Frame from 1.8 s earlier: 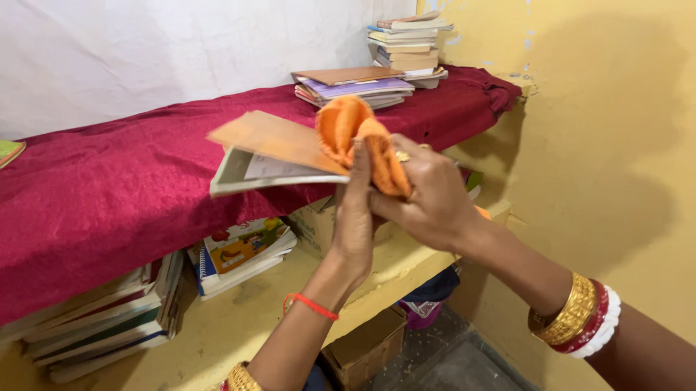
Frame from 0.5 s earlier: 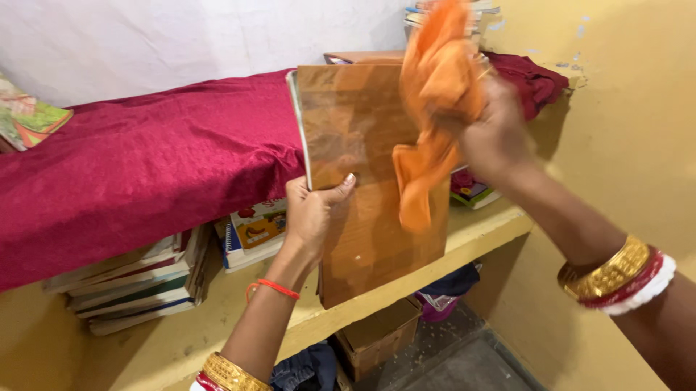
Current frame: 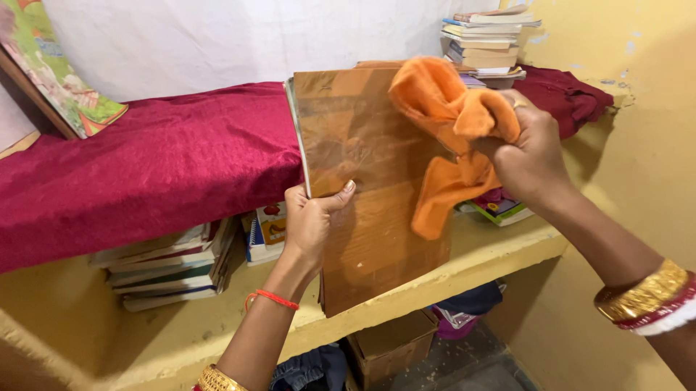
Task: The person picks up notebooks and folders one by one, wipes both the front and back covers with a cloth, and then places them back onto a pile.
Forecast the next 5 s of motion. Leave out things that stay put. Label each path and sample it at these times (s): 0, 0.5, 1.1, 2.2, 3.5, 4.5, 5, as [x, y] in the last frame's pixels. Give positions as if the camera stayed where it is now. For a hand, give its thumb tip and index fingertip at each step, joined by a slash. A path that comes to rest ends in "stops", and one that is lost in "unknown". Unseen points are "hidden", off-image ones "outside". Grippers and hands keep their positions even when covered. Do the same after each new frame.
orange cloth: [457, 130] [476, 134] [376, 199] [372, 209] [365, 96] [340, 139] [340, 139]
brown-covered notebook: [372, 187] [371, 191] [366, 210] [273, 198] [166, 53] [201, 48] [191, 39]
left hand: [350, 187]/[353, 182] [343, 192]/[345, 194] [350, 201]/[348, 209] [238, 206]/[237, 212] [116, 46]/[120, 46] [139, 27]/[143, 26] [114, 19]/[120, 17]
right hand: [484, 152]/[462, 124] [494, 152]/[480, 125] [422, 215]/[387, 205] [401, 204]/[365, 190] [349, 46]/[342, 45] [283, 34]/[279, 50] [229, 17]/[236, 32]

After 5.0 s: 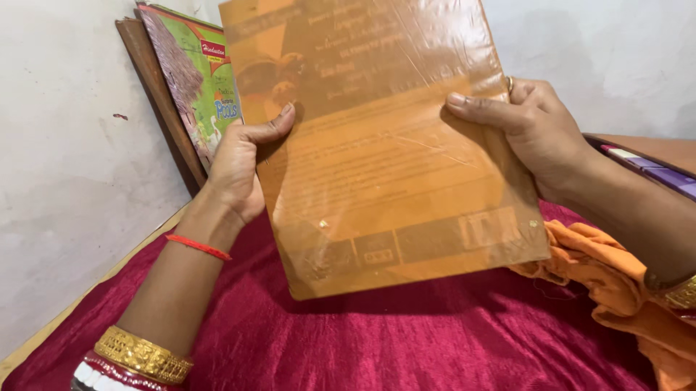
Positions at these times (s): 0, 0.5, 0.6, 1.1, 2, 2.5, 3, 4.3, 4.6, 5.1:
brown-covered notebook: [383, 136] [340, 86] [326, 86] [232, 92] [175, 108] [183, 125] [192, 122] [302, 172] stops
left hand: [289, 109]/[295, 103] [216, 134]/[219, 125] [208, 132]/[200, 125] [203, 162]/[179, 156] [195, 171]/[189, 167] [201, 172]/[193, 173] [205, 183]/[189, 173] [348, 190]/[347, 177] [509, 198]/[499, 191] [693, 194]/[670, 187]
right hand: [452, 105]/[453, 126] [378, 65]/[386, 86] [355, 64]/[357, 77] [250, 92]/[257, 84] [185, 135]/[184, 102] [206, 187]/[226, 180] [215, 211]/[229, 182] [395, 196]/[390, 189] [571, 171]/[575, 153] outside

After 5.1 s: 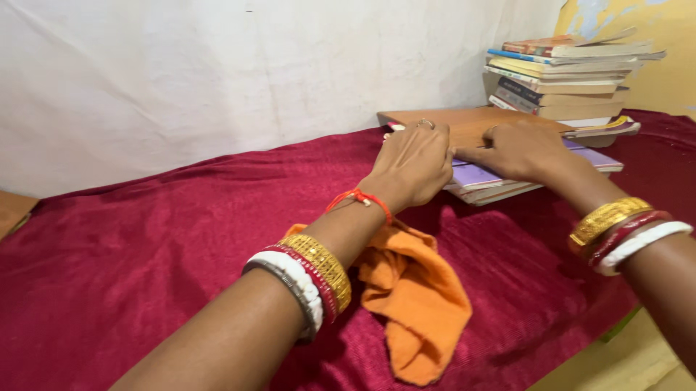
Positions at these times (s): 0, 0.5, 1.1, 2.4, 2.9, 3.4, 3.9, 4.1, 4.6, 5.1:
orange cloth: [411, 291] [411, 291] [411, 291] [411, 291] [411, 291] [411, 291] [411, 291] [411, 291] [397, 279] [406, 241]
brown-covered AMBER notebook: [473, 124] [473, 124] [477, 123] [464, 138] [352, 83] [240, 96] [191, 71] [171, 107] [89, 178] outside
left hand: [447, 151]/[435, 147] [459, 162]/[441, 161] [467, 161]/[450, 161] [409, 150]/[420, 117] [302, 70]/[289, 66] [138, 61]/[143, 60] [78, 31]/[76, 35] [13, 33]/[3, 42] outside unknown
right hand: [457, 154]/[490, 155] [456, 147]/[486, 147] [475, 148]/[479, 149] [437, 151]/[464, 139] [429, 75]/[440, 59] [313, 81]/[309, 80] [281, 3]/[291, 14] outside/[268, 27] [355, 263]/[327, 215] [390, 166]/[394, 172]

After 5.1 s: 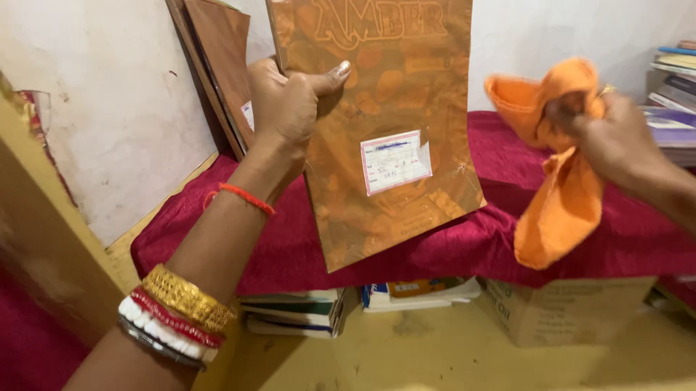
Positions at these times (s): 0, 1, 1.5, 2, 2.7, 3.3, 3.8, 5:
orange cloth: [557, 157] [633, 212] [643, 304] [634, 383] [694, 224] [653, 256] [649, 243] [574, 378]
brown-covered AMBER notebook: [381, 119] [520, 267] [538, 290] [541, 300] [529, 306] [531, 312] [527, 311] [515, 306]
left hand: [344, 69]/[328, 89] [494, 241]/[492, 235] [502, 261]/[499, 255] [503, 276]/[499, 266] [491, 281]/[488, 274] [489, 284]/[486, 278] [485, 285]/[482, 280] [476, 285]/[472, 276]
right hand: [555, 116]/[554, 125] [643, 198]/[614, 168] [669, 294]/[589, 242] [641, 345]/[582, 306] outside outside/[669, 252] [667, 275]/[651, 220] [643, 377]/[580, 352]

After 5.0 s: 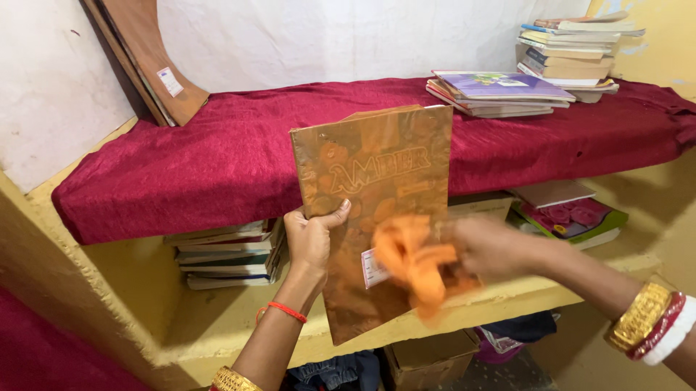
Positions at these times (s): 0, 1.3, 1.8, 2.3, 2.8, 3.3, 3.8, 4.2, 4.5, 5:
orange cloth: [419, 263] [522, 301] [437, 189] [499, 274] [544, 301] [547, 158] [553, 154] [461, 326] [423, 213] [410, 175]
brown-covered AMBER notebook: [378, 217] [399, 221] [347, 168] [404, 229] [429, 238] [429, 218] [410, 223] [402, 212] [396, 215] [392, 215]
left hand: [348, 204]/[347, 199] [341, 202]/[336, 194] [437, 199]/[365, 176] [381, 206]/[400, 196] [378, 204]/[388, 201] [387, 208]/[388, 194] [375, 215]/[374, 202] [367, 207]/[366, 196] [363, 208]/[363, 201] [356, 205]/[355, 195]
right hand: [461, 254]/[427, 247] [458, 219]/[448, 213] [426, 226]/[436, 209] [446, 199]/[443, 200] [501, 220]/[486, 220] [541, 152]/[537, 150] [558, 159]/[559, 128] [460, 291]/[425, 287] [430, 228]/[419, 198] [437, 195]/[412, 168]

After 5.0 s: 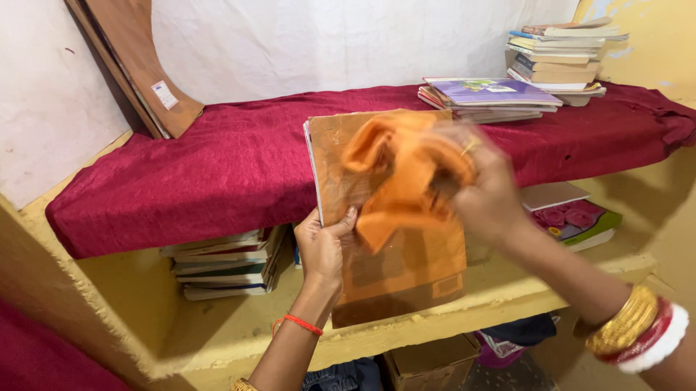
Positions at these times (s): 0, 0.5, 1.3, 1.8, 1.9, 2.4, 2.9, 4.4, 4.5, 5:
orange cloth: [405, 179] [453, 133] [494, 342] [487, 308] [537, 340] [515, 337] [437, 367] [476, 222] [526, 315] [534, 262]
brown-covered AMBER notebook: [388, 219] [383, 217] [380, 213] [386, 216] [385, 220] [392, 220] [392, 218] [381, 218] [379, 218] [414, 226]
left hand: [353, 210]/[351, 200] [346, 210]/[344, 199] [339, 210]/[337, 200] [344, 213]/[341, 202] [344, 214]/[342, 202] [353, 214]/[351, 204] [353, 214]/[351, 203] [341, 216]/[338, 203] [339, 215]/[337, 204] [354, 217]/[352, 205]
right hand: [432, 200]/[407, 173] [470, 168]/[455, 141] [508, 297]/[469, 295] [511, 291]/[485, 283] [508, 294]/[486, 292] [498, 287]/[490, 281] [448, 312]/[419, 309] [512, 238]/[496, 218] [519, 274]/[508, 270] [486, 205]/[479, 203]

